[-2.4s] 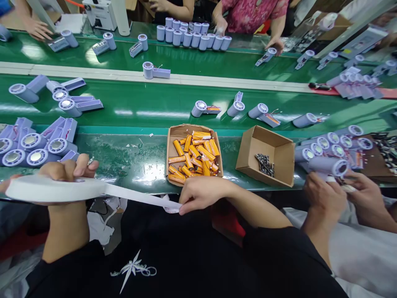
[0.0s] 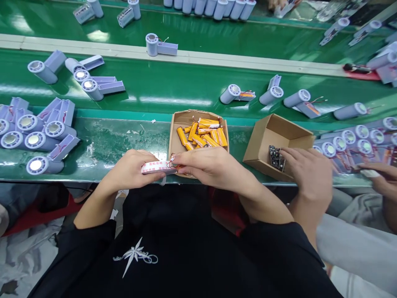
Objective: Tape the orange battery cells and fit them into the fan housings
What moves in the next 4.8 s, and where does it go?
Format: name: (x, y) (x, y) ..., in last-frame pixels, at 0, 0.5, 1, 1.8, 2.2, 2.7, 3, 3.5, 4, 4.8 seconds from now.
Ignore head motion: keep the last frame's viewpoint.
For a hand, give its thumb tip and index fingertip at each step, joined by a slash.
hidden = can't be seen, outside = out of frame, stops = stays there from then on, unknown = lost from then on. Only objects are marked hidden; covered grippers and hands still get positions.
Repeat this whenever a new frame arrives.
white tape roll: (158, 167) (160, 159) (126, 157) hidden hidden (118, 149) stops
orange battery cell: (177, 166) (205, 146) (329, 129) (267, 164) (246, 170) (258, 168) (250, 103) (201, 91) (204, 94) (209, 98)
lavender fan housing: (272, 91) (272, 91) (272, 91) (323, 71) (310, 72) (193, 89) (189, 95) (192, 96) (196, 95) (202, 89)
left hand: (167, 175)/(158, 176) (167, 163)/(158, 151) (130, 148)/(126, 137) (296, 96)/(300, 81) (293, 87)/(289, 75) (174, 104)/(180, 102) (184, 96)/(183, 98) (194, 93)/(191, 93) (195, 92)/(196, 94) (115, 167)/(117, 152)
right hand: (177, 171)/(167, 165) (201, 154)/(211, 134) (313, 127)/(300, 118) (308, 159)/(319, 153) (320, 168)/(348, 168) (226, 169)/(228, 153) (230, 113)/(235, 100) (199, 100)/(195, 92) (193, 106)/(193, 102) (204, 101)/(203, 100)

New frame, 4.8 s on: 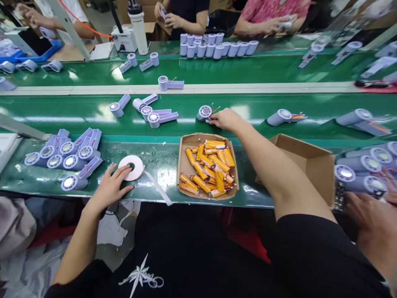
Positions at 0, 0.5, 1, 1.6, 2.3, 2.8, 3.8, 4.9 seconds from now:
white tape roll: (131, 167) (139, 165) (127, 166) (152, 170) (169, 176) (172, 177) (151, 166) (157, 166)
orange battery cell: (214, 121) (291, 116) stops
orange battery cell: hidden hidden hidden (189, 169) (195, 175) (194, 180) hidden (231, 115)
lavender fan housing: (207, 114) (285, 109) stops
lavender fan housing: (161, 119) (161, 119) (161, 119) (161, 119) (161, 119) (161, 119) (161, 119) (204, 123)
left hand: (129, 184)/(131, 170) (139, 176)/(146, 171) (142, 180)/(138, 172) (153, 182)/(156, 175) (165, 187)/(172, 181) (163, 187)/(176, 183) (155, 182)/(158, 174) (206, 118)/(204, 121)
right hand: (210, 123)/(209, 122) (169, 178)/(170, 172) (174, 208)/(181, 200) (187, 170)/(180, 166) (205, 165)/(196, 164) (200, 163)/(192, 165) unknown

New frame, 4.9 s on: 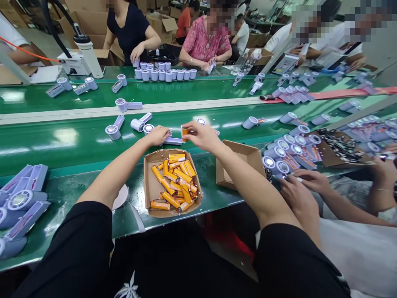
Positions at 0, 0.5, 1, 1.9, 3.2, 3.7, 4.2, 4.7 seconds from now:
orange battery cell: (185, 133) (177, 138) hidden hidden hidden hidden (192, 151) (192, 151)
lavender fan housing: (169, 139) (170, 138) (175, 139) (187, 135) (210, 127) (201, 132) (180, 149) (180, 149)
lavender fan housing: (140, 123) (140, 123) (140, 123) (140, 123) (178, 117) (103, 140) (55, 203) (58, 199)
lavender fan housing: (150, 129) (150, 129) (150, 129) (150, 129) (184, 124) (110, 145) (77, 195) (74, 194)
left hand: (169, 135)/(168, 137) (173, 135)/(172, 136) (176, 133)/(175, 134) (184, 129)/(182, 130) (170, 134)/(175, 123) (111, 156)/(107, 145) (84, 201)/(78, 191) (118, 205)/(118, 198)
right hand: (184, 139)/(183, 130) (179, 142)/(175, 138) (177, 143)/(175, 140) (184, 143)/(180, 141) (204, 137)/(199, 134) (198, 139)/(203, 129) (139, 136)/(137, 117) (122, 125)/(115, 118)

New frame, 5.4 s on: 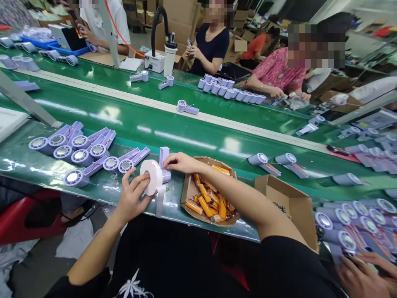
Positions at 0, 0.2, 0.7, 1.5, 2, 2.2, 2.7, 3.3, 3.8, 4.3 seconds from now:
white tape roll: (151, 177) (152, 177) (141, 168) (165, 178) (173, 185) (177, 188) (177, 193) (180, 193) (180, 193) (183, 196)
orange battery cell: hidden hidden hidden hidden (215, 182) (215, 185) (223, 175) (224, 188) (223, 194) (224, 200)
left hand: (149, 188)/(154, 182) (145, 188)/(152, 185) (143, 180)/(148, 178) (160, 190)/(166, 186) (163, 191)/(177, 189) (168, 192)/(181, 192) (172, 199)/(184, 198) (173, 197)/(185, 198) (171, 197)/(185, 198) (172, 200)/(190, 202)
right hand: (167, 168)/(163, 169) (176, 163)/(172, 165) (170, 237)/(176, 237) (196, 175)/(196, 171) (215, 181)/(201, 173) (215, 185)/(201, 184) (226, 163)/(212, 170) (229, 175)/(215, 177) (226, 180)/(211, 186) (223, 189)/(211, 191)

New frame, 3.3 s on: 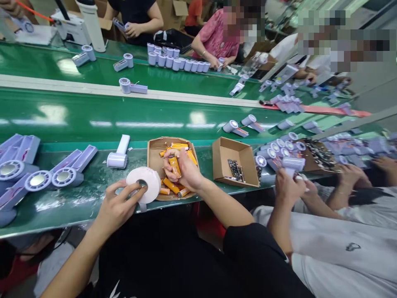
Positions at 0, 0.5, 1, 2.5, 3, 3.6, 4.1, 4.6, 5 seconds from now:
white tape roll: (143, 185) (144, 184) (148, 186) (113, 195) stops
orange battery cell: (175, 166) (172, 173) (171, 177) (188, 160) (189, 164) (190, 168) (189, 141) (149, 114) (151, 123)
lavender fan housing: (119, 154) (119, 154) (119, 154) (119, 154) (133, 157) (135, 136) (141, 122) (146, 124) (148, 126)
left hand: (134, 193)/(145, 189) (132, 193)/(146, 188) (135, 195)/(152, 190) (112, 183)/(111, 173) (141, 166)/(135, 152) (133, 143)/(133, 142) (137, 125)/(138, 125) (144, 117)/(145, 116) (149, 117)/(149, 117)
right hand: (173, 152)/(167, 158) (173, 159)/(165, 168) (172, 168)/(165, 173) (184, 164)/(193, 148) unknown

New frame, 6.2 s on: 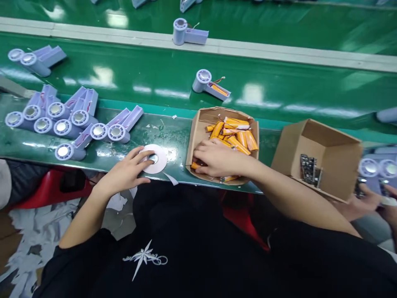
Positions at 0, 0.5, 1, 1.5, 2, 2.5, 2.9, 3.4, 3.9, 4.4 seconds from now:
white tape roll: (153, 158) (156, 156) (162, 144) (162, 140) (186, 163) (152, 157) stops
orange battery cell: (196, 166) (199, 152) (199, 150) (199, 153) (231, 130) (247, 135) (252, 122) (182, 84) (184, 96) (189, 94)
lavender fan housing: (123, 127) (123, 127) (123, 127) (123, 127) (123, 127) (123, 122) (167, 95) (173, 94) (178, 95) (179, 88)
left hand: (146, 174)/(154, 165) (154, 167)/(164, 160) (161, 159)/(172, 154) (153, 151)/(170, 149) (184, 179)/(203, 174) (132, 137)/(130, 132) (160, 100)/(163, 103) (172, 88)/(173, 90) (182, 85)/(183, 86) (157, 166)/(161, 151)
right hand: (194, 169)/(196, 165) (185, 167)/(191, 152) (203, 198)/(182, 153) (190, 186)/(189, 146) (240, 127)/(233, 108) (238, 144)/(256, 122) (240, 138)/(267, 116) (181, 91)/(177, 79) (181, 106)/(181, 100) (222, 129)/(214, 126)

